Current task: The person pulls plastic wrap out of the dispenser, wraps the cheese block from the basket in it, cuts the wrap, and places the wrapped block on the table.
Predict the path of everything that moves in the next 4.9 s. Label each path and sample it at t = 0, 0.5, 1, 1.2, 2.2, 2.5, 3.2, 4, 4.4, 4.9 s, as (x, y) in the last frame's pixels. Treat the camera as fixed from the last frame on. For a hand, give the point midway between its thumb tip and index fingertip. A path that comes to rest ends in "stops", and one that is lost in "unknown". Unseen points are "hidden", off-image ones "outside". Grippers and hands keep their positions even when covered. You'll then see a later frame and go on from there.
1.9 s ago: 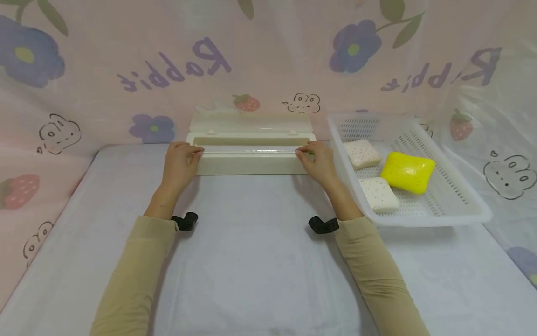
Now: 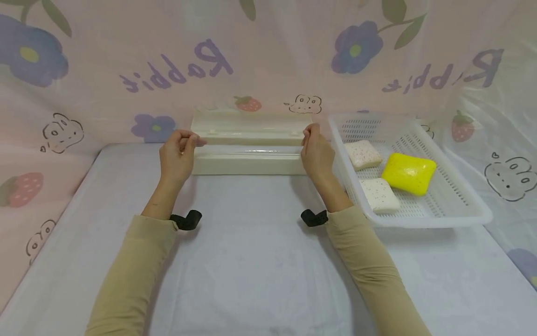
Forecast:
clear plastic wrap sheet: (251, 145) (250, 143) (250, 142) (250, 144) (253, 137) (252, 133) (252, 136) (252, 143) (250, 158) (255, 176)
left hand: (196, 134) (191, 131) (187, 131) (186, 133) (173, 120) (168, 114) (150, 120) (123, 135) (131, 163) (124, 189)
right hand: (309, 128) (310, 125) (312, 133) (314, 135) (326, 119) (331, 111) (346, 113) (369, 127) (360, 155) (364, 185)

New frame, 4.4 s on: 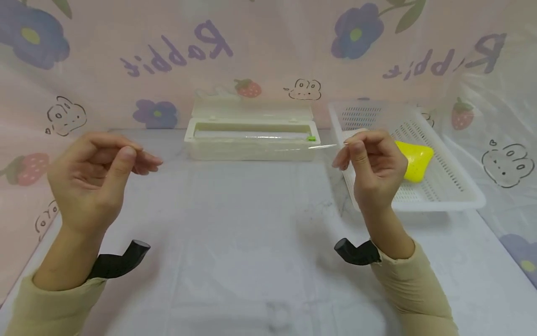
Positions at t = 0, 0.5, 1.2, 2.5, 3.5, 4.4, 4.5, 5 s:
clear plastic wrap sheet: (248, 145) (253, 161) (251, 180) (251, 196) (250, 200) stops
left hand: (134, 149) (129, 173) (151, 206) (186, 259) (190, 262) (190, 245) (189, 244) (194, 245)
right hand: (354, 142) (358, 171) (341, 208) (317, 248) (313, 252) (330, 229) (341, 218) (383, 171)

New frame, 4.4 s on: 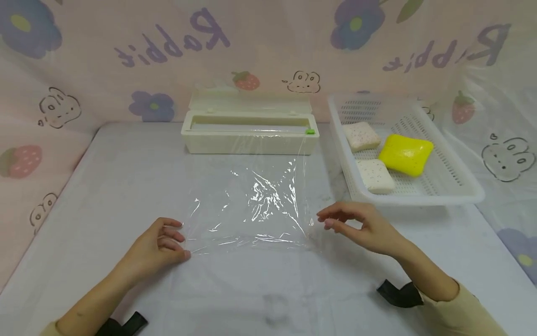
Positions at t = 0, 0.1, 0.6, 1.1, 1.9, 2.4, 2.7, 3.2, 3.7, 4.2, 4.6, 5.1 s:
white speckled cheese block: (374, 175) (374, 175) (374, 175) (374, 175) (374, 175) (374, 175) (379, 168) (380, 133) (345, 130) (298, 156) (273, 171) (259, 189)
right hand: (328, 223) (339, 212) (383, 165) (386, 158) (377, 172) (378, 173) (388, 163) (396, 130) (359, 132) (310, 156) (283, 173) (266, 189)

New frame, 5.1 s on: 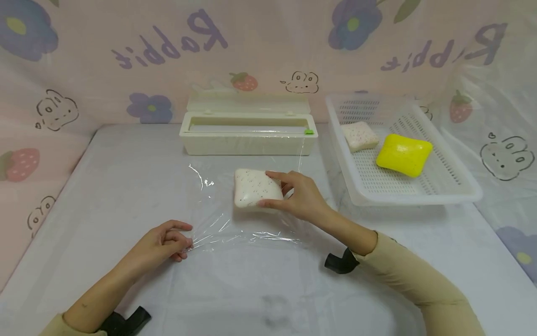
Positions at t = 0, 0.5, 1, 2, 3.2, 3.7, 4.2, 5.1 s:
white speckled cheese block: (258, 190) (253, 204) stops
left hand: (192, 236) (193, 239) (192, 244) (186, 253) (187, 231) (192, 224) (185, 213) (192, 220)
right hand: (265, 190) (259, 202) (269, 204) (312, 242) (310, 219) (308, 215) stops

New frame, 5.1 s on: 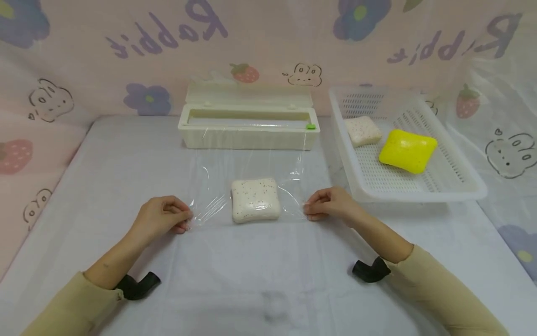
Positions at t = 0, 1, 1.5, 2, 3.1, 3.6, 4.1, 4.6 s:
clear plastic wrap sheet: (248, 180) (248, 180) (249, 180) (248, 179) (252, 164) (251, 160) (250, 156) (251, 153)
white speckled cheese block: (255, 200) (255, 200) (255, 200) (255, 198) (256, 178) (254, 167) (253, 161) (253, 156)
left hand: (191, 216) (227, 223) (241, 225) (241, 220) (242, 175) (240, 155) (236, 145) (232, 145)
right hand: (309, 210) (286, 218) (279, 221) (276, 216) (275, 171) (274, 153) (274, 144) (278, 146)

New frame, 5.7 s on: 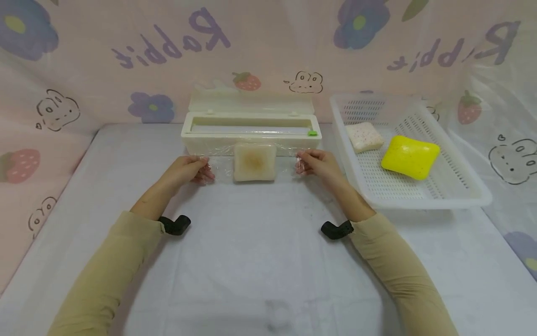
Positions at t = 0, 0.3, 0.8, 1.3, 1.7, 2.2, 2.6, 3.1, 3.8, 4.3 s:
left hand: (210, 165) (199, 162) (198, 158) (184, 141) (200, 132) (239, 119) (276, 122) (303, 127) (319, 132) (316, 133)
right hand: (300, 154) (300, 154) (309, 151) (317, 135) stops

